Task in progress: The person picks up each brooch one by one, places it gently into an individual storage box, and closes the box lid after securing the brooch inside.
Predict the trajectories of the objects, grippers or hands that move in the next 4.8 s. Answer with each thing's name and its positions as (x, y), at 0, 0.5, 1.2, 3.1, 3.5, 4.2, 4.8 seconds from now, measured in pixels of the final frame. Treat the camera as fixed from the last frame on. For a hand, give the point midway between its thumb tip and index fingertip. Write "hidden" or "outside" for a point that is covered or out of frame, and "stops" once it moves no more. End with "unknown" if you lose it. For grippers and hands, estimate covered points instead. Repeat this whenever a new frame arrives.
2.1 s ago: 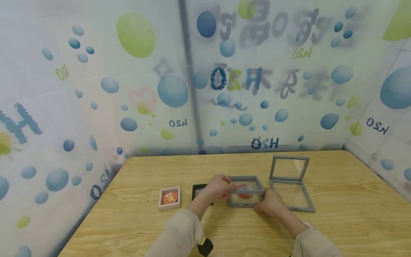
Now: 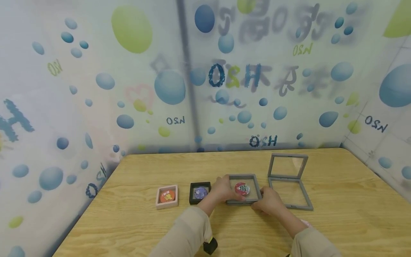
round pink brooch: (305, 223) (305, 223) hidden (304, 231) (301, 227) (294, 205) (289, 190)
left hand: (233, 187) (233, 188) (231, 189) (290, 231) (290, 226) (282, 205) (276, 191)

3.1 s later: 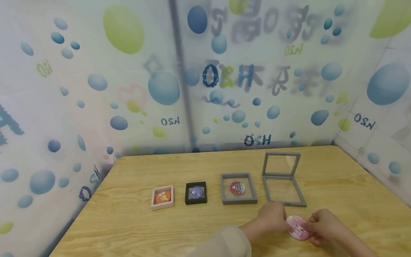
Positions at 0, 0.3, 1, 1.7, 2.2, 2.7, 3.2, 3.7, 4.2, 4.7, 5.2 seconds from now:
round pink brooch: (297, 227) (295, 223) (287, 202) (283, 187) stops
left hand: (285, 227) (284, 222) (276, 202) (271, 188) (270, 188) unknown

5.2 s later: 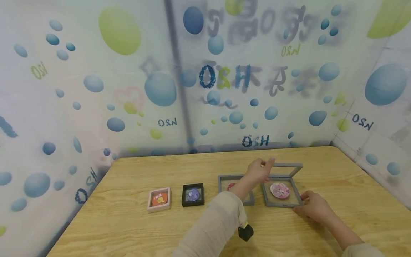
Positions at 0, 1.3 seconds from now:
left hand: (268, 163) (269, 189)

